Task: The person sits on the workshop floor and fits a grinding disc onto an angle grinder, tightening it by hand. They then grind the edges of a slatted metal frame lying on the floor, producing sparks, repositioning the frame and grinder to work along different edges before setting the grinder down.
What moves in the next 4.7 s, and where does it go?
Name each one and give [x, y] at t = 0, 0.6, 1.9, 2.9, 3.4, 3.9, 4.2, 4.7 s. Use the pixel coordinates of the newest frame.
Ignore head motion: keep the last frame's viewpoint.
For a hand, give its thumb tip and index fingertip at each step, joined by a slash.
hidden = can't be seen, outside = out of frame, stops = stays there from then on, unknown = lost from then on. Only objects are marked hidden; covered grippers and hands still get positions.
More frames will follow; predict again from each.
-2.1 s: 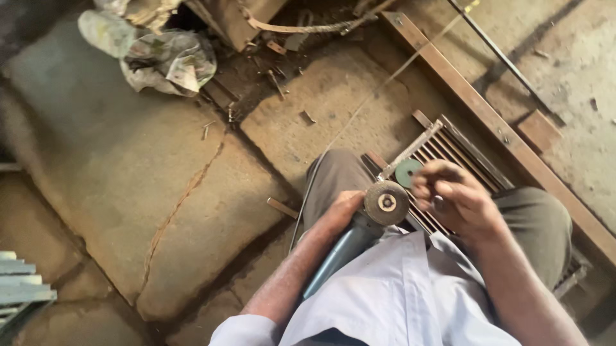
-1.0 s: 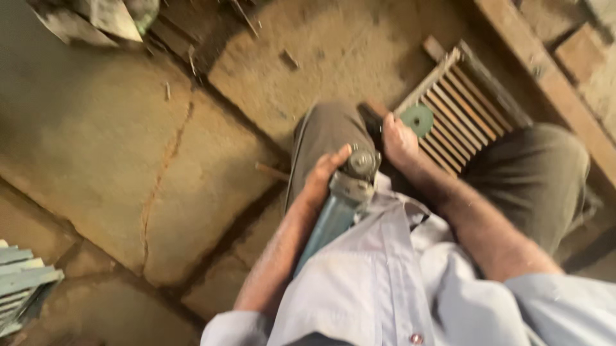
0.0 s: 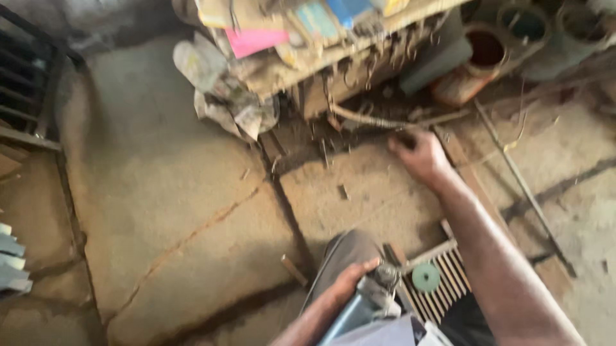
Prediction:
blue angle grinder: [358, 309] [351, 331] [351, 333] [354, 334] [357, 335] stops
green grinding disc: [425, 278] [424, 275] [412, 304] stops
small metal lock nut: hidden hidden hidden outside outside [421, 309] stops
left hand: [377, 260]/[388, 266] [379, 277]/[387, 293] [382, 283]/[381, 298] [383, 284]/[390, 295] [387, 285]/[392, 298] [389, 286]/[396, 299] stops
right hand: [391, 142]/[390, 132] [413, 283]/[439, 268] [419, 304]/[415, 293] outside outside [424, 324]/[420, 301] stops

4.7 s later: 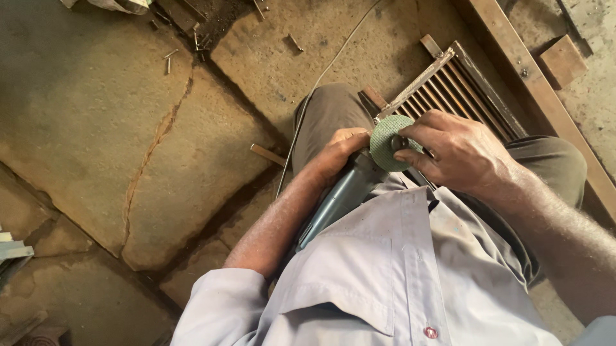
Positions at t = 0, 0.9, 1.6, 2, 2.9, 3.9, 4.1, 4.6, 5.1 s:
green grinding disc: [393, 142] [400, 141] [394, 143] [388, 142] [377, 141] [384, 136] stops
small metal lock nut: [398, 143] hidden hidden [460, 112] [535, 130] [458, 152] [397, 143] [389, 139] [390, 140]
left hand: [369, 137]/[376, 149] [372, 134]/[380, 147] [368, 138]/[375, 150] [363, 135]/[373, 147] [352, 136]/[369, 142] [358, 130]/[370, 141] [362, 131]/[375, 143] stops
right hand: [403, 159]/[401, 135] [407, 169]/[409, 130] [402, 155]/[404, 130] [426, 117]/[425, 107] [510, 122]/[511, 116] [444, 159]/[440, 140] [403, 157]/[394, 132] [390, 155]/[388, 132] [396, 153]/[393, 130]

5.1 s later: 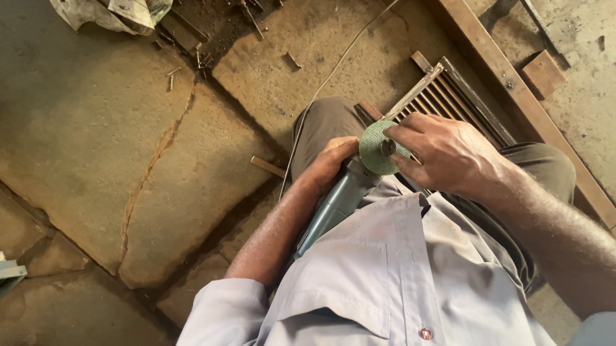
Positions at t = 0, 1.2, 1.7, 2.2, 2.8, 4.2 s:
blue angle grinder: [340, 200] [338, 200] [337, 201] [337, 200] [337, 198] [324, 203]
green grinding disc: [383, 147] [382, 147] [382, 148] [376, 151] [380, 152] [360, 158]
left hand: [361, 142]/[372, 152] [359, 142]/[370, 151] [359, 142]/[371, 152] [357, 145]/[366, 156] [359, 141]/[369, 151] [345, 142]/[353, 155]
right hand: [394, 159]/[390, 137] [385, 170]/[397, 142] [393, 171]/[398, 155] [384, 166]/[386, 152] [373, 174]/[377, 147] [343, 180]/[351, 146]

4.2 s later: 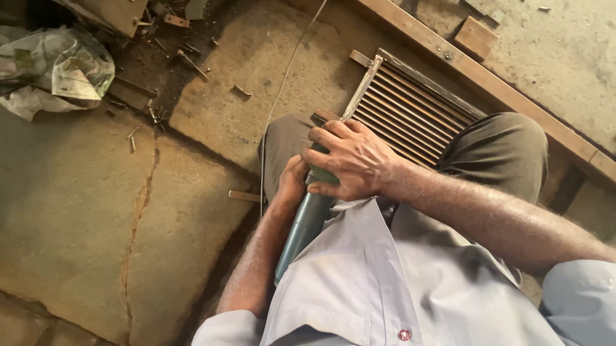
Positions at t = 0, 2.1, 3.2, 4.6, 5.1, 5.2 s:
blue angle grinder: [308, 216] outside [546, 263] [507, 292] stops
green grinding disc: [322, 165] hidden [578, 218] [490, 248] stops
small metal lock nut: hidden hidden [575, 216] [487, 246] stops
grey power cord: [281, 86] [440, 134] [407, 130] [429, 112] stops
left hand: [311, 153]/[323, 162] [349, 138]/[341, 108] [543, 308]/[519, 271] [437, 267]/[435, 264] stops
right hand: [313, 190]/[311, 156] outside [589, 264]/[556, 244] [492, 286]/[511, 278] stops

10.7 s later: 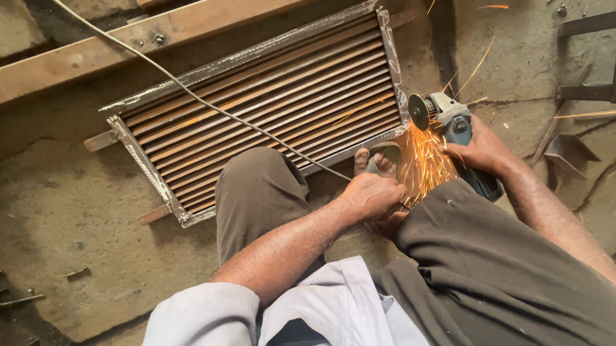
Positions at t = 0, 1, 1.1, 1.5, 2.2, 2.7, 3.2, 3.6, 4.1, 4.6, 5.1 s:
right hand: [441, 150]/[452, 122] [441, 145]/[460, 116] [441, 146]/[459, 115] [441, 144]/[462, 113] [442, 142]/[460, 109] [448, 145]/[465, 112] [447, 157]/[459, 121] [445, 153]/[458, 117] [442, 149]/[459, 116] stops

